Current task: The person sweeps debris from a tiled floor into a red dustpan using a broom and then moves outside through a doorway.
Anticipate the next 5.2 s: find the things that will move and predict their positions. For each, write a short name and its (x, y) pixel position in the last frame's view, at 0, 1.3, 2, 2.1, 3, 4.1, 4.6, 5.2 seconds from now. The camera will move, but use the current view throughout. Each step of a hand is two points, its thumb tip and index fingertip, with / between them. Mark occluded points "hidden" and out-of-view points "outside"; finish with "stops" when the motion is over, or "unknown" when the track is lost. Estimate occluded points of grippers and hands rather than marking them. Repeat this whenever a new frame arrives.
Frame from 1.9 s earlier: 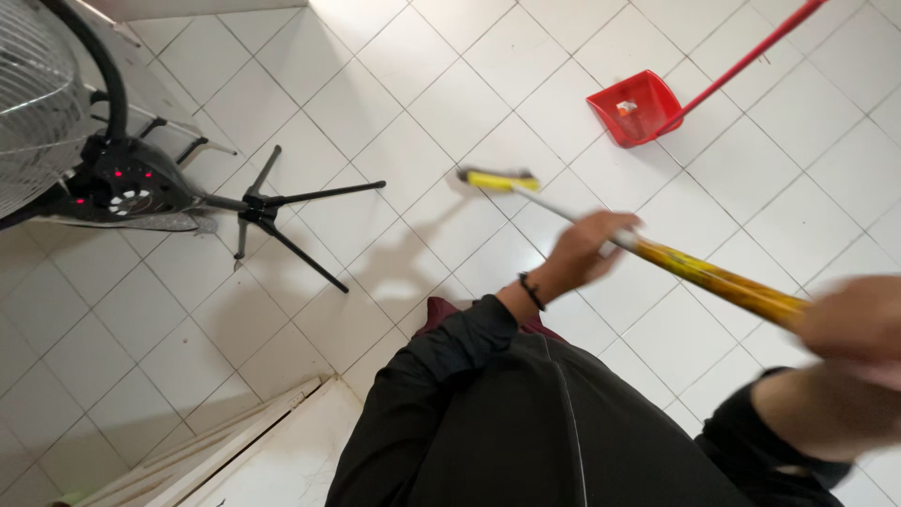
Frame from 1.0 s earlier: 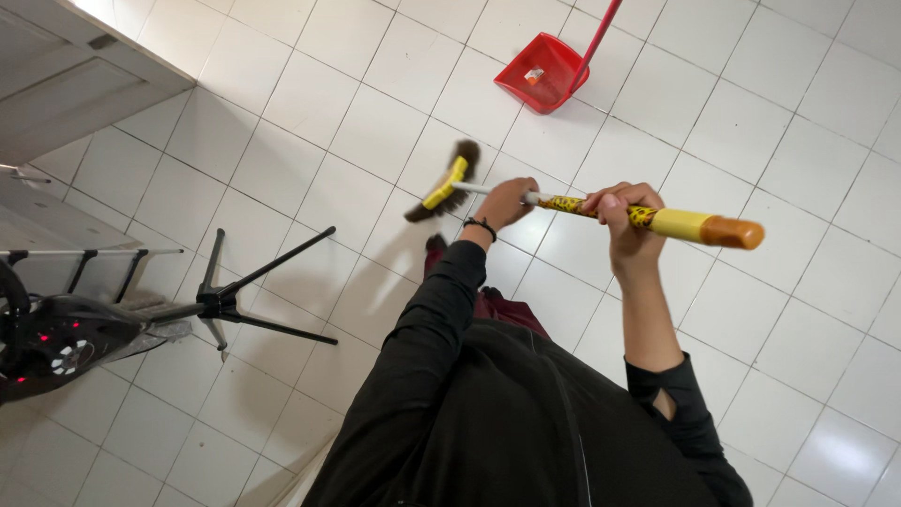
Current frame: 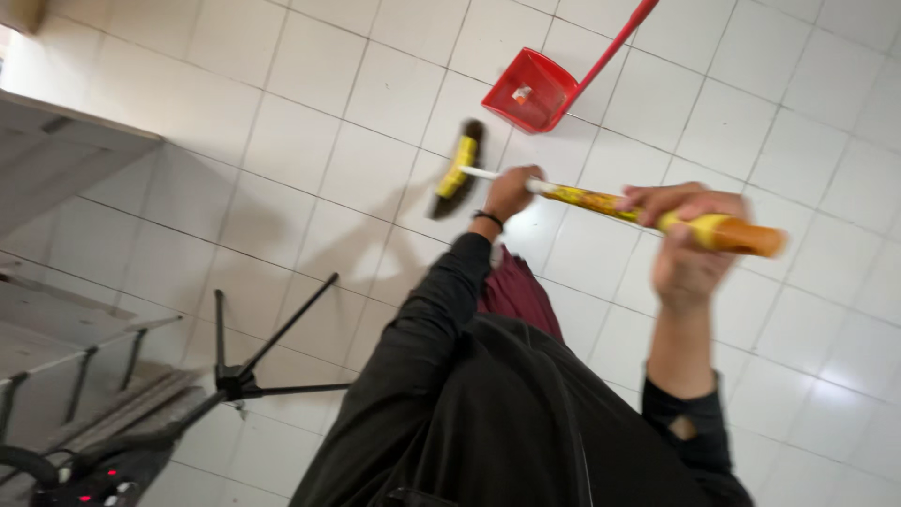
yellow broom with leopard-print handle: (542, 189) (387, 48) outside outside (155, 158) outside (3, 260) outside
left hand: (536, 188)/(544, 182) (400, 65)/(391, 62) (329, 22)/(306, 7) (308, 9)/outside (212, 189)/(198, 177) outside (91, 269)/(85, 266) outside
right hand: (673, 228)/(683, 213) outside outside outside outside outside outside outside

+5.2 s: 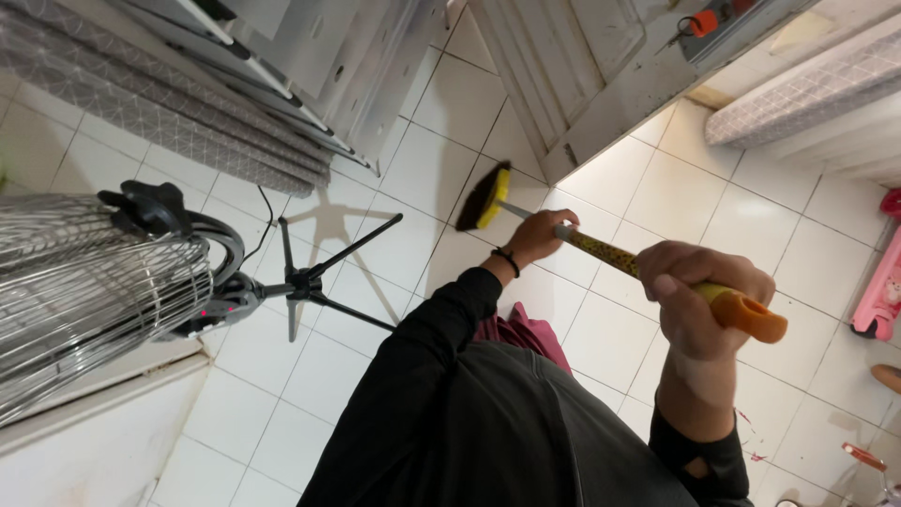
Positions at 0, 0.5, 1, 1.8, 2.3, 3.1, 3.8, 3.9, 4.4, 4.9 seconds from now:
yellow broom with leopard-print handle: (563, 231) (563, 182) (510, 172) (564, 124) (571, 129) (571, 201) (692, 424) (669, 408) (616, 412) (634, 501)
left hand: (574, 227)/(574, 227) (550, 180)/(555, 175) (494, 175)/(493, 170) (544, 127)/(549, 124) (560, 135)/(558, 132) (556, 204)/(566, 193) (662, 394)/(669, 387) (640, 382)/(647, 374) (591, 387)/(601, 387) (615, 462)/(631, 456)
right hand: (668, 280)/(673, 297) (726, 256)/(724, 249) (616, 208)/(609, 202) (671, 138)/(655, 142) (640, 152)/(637, 147) (623, 254)/(621, 248) outside outside outside outside

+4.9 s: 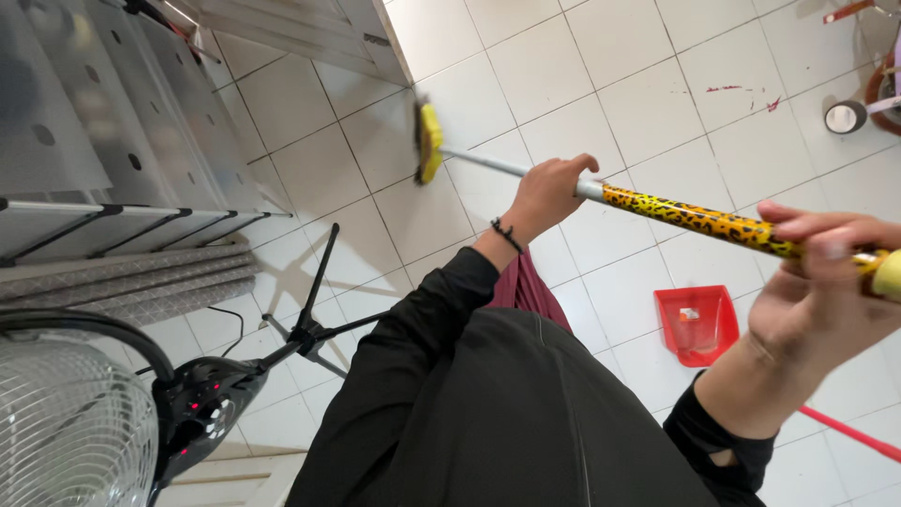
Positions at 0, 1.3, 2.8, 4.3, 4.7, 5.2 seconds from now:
yellow broom with leopard-print handle: (591, 190) (703, 477) (758, 506) outside outside outside
red long-handled dustpan: (697, 325) (697, 325) (697, 325) (725, 329) (734, 318) (676, 232)
left hand: (585, 193)/(589, 174) (674, 458)/(677, 446) (700, 437)/(708, 442) (875, 430)/(884, 435) (895, 336)/(897, 337) (800, 217)/(785, 213)
right hand: (805, 231)/(808, 239) outside outside outside outside outside

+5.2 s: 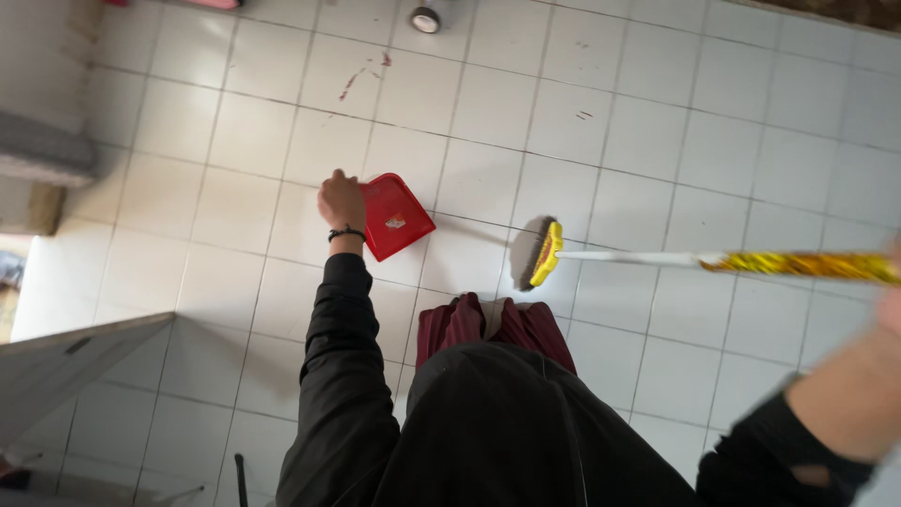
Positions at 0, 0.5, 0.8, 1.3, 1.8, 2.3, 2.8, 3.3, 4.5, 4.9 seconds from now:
yellow broom with leopard-print handle: (683, 259) (444, 185) (455, 139) (524, 104) outside outside outside outside outside outside
red long-handled dustpan: (393, 217) (349, 261) (362, 288) (393, 265) (405, 257) (365, 237) (357, 225) stops
left hand: (354, 180)/(346, 185) (267, 302)/(270, 312) (289, 341)/(301, 346) (344, 338)/(358, 341) (350, 312)/(365, 308) (323, 273)/(332, 272) (310, 236)/(324, 235) (294, 115)/(273, 126) outside outside
right hand: (819, 192)/(837, 207) (540, 101)/(558, 116) (609, 70)/(623, 81) (666, 27)/(676, 38) outside outside outside outside outside outside

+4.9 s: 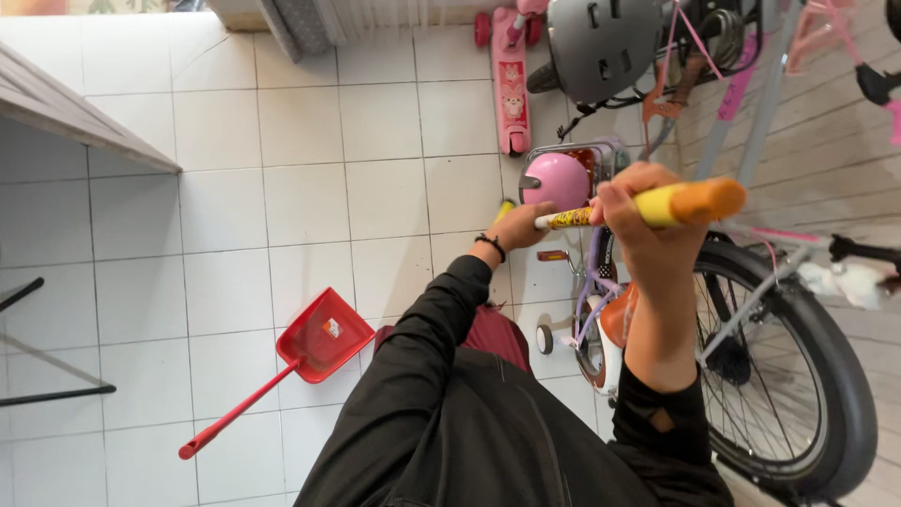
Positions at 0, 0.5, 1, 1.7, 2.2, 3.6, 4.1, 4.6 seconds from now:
yellow broom with leopard-print handle: (546, 221) (559, 112) (499, 68) outside outside outside outside outside
left hand: (548, 228)/(556, 213) (550, 135)/(552, 122) (488, 102)/(493, 91) (493, 17)/outside outside outside outside outside
right hand: (604, 192)/(614, 205) outside/(733, 14) outside outside outside outside outside outside

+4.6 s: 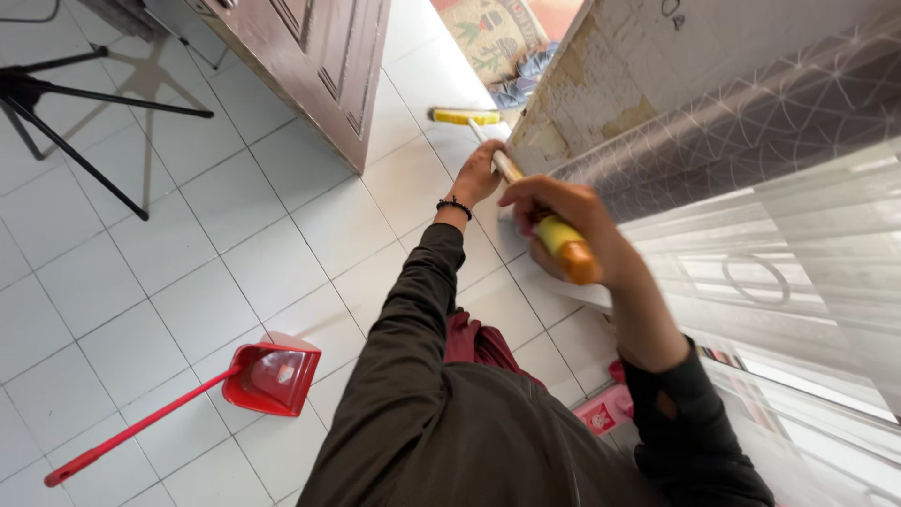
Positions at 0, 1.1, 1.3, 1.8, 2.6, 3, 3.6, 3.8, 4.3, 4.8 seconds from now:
yellow broom with leopard-print handle: (503, 165) outside outside (462, 14) (484, 191) (497, 216) (539, 199) (539, 211) (573, 221) (518, 247)
left hand: (504, 168)/(505, 153) (494, 15)/(480, 16) (514, 16)/(501, 34) (482, 28)/(473, 39) (501, 172)/(490, 175) (508, 200)/(504, 204) (544, 171)/(539, 178) (541, 193)/(537, 196) (578, 191)/(569, 197) (526, 224)/(518, 215)
right hand: (541, 241)/(514, 207) outside outside outside (548, 222)/(546, 222) (539, 223)/(538, 230) (565, 244)/(573, 236) (566, 220)/(576, 224) (714, 183)/(709, 207) (518, 221)/(539, 230)

